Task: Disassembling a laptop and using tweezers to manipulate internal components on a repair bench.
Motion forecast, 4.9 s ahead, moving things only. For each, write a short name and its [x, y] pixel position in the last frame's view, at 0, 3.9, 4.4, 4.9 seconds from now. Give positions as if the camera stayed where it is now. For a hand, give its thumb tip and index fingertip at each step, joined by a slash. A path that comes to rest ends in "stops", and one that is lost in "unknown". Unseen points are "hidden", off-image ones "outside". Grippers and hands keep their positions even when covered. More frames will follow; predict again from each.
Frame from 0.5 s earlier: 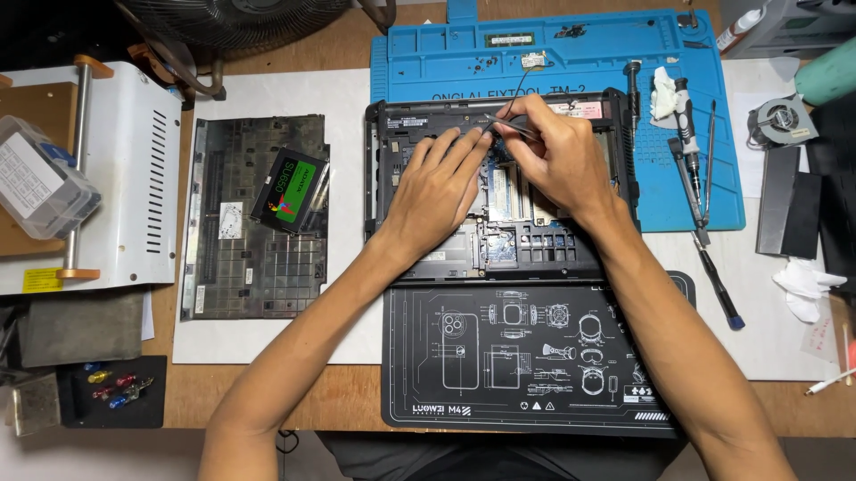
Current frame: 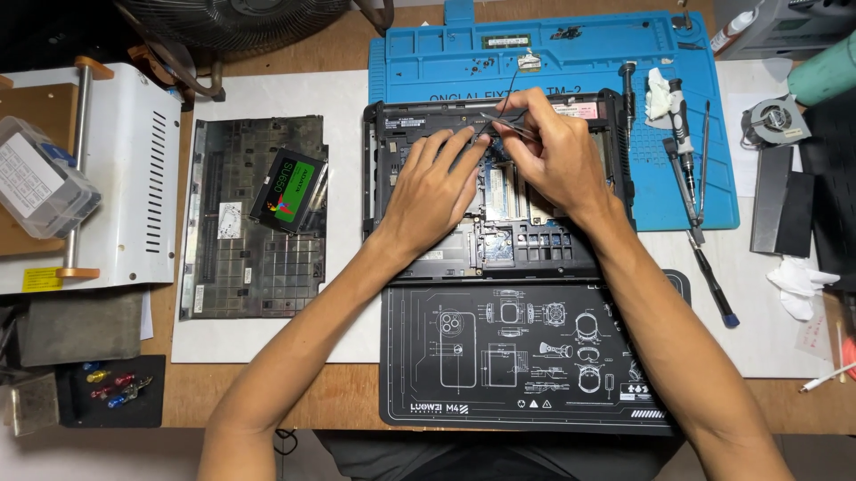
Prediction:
metal tweezers: [512, 127] [502, 164] [518, 138] [536, 119]
right hand: [505, 134]/[504, 114] [512, 150]/[515, 139] [528, 130]/[537, 115] [541, 116]/[552, 98]

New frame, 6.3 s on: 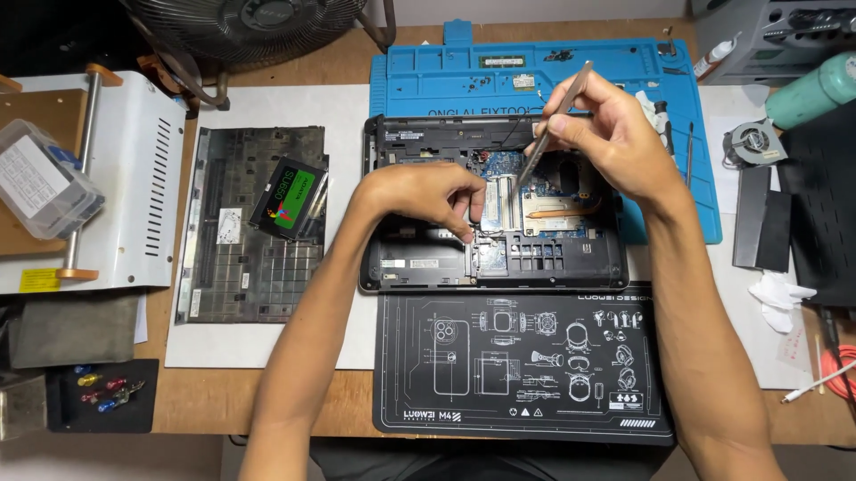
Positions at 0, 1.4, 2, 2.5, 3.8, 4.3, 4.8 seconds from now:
metal tweezers: [552, 128] [603, 124] [597, 129] [548, 174] [519, 184] [511, 179] [511, 173]
thin black antenna wires: hidden [507, 137] [507, 137] [507, 137] [477, 172] [469, 159] [472, 157]
left hand: [469, 245]/[469, 221] [479, 221]/[488, 215] [479, 223]/[488, 216] [479, 223]/[489, 214] [470, 222]/[485, 197] [455, 217]/[475, 207] [467, 218]/[479, 203]
right hand: [550, 121]/[551, 112] [592, 126]/[594, 131] [577, 146]/[577, 143] [530, 201]/[518, 201] [496, 216]/[485, 212] [487, 201]/[485, 201] [487, 189]/[487, 194]

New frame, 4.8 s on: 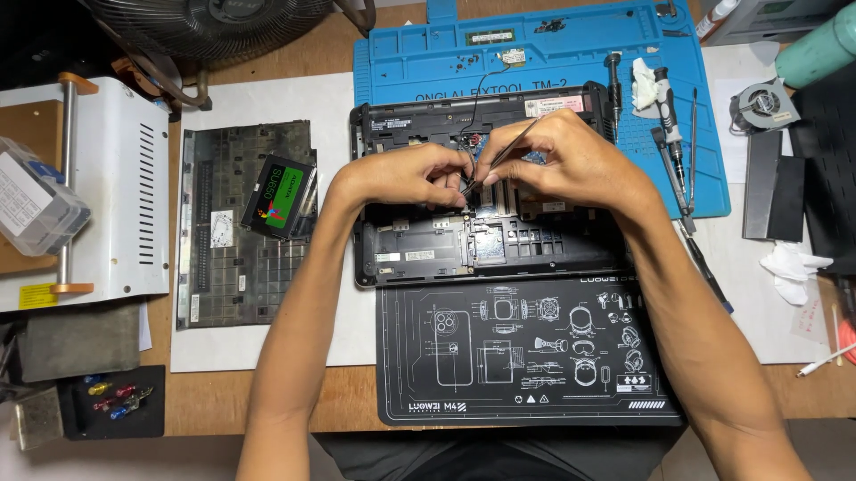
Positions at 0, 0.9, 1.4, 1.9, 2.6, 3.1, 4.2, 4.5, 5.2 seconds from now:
metal tweezers: [502, 156] [528, 128] [535, 119] [548, 108] [553, 94] [538, 107] [517, 121] [521, 115] [546, 87]
thin black antenna wires: [461, 142] [470, 132] [468, 129] [464, 132] [456, 125] [455, 125] [467, 127] [467, 128] [476, 111]
left hand: [461, 205]/[474, 189] [466, 197]/[479, 174] [476, 184]/[473, 172] [476, 181]/[476, 173] [475, 170]/[467, 171] [478, 166]/[461, 171] [462, 142]/[445, 169] [465, 143]/[457, 165] [472, 143]/[473, 129]
right hand: [477, 175]/[478, 180] [497, 147]/[493, 151] [512, 134]/[499, 137] [522, 122]/[516, 120] [514, 124]/[508, 121] [513, 129]/[504, 126] [490, 141]/[485, 130] [485, 132]/[479, 131] [516, 103]/[513, 102]

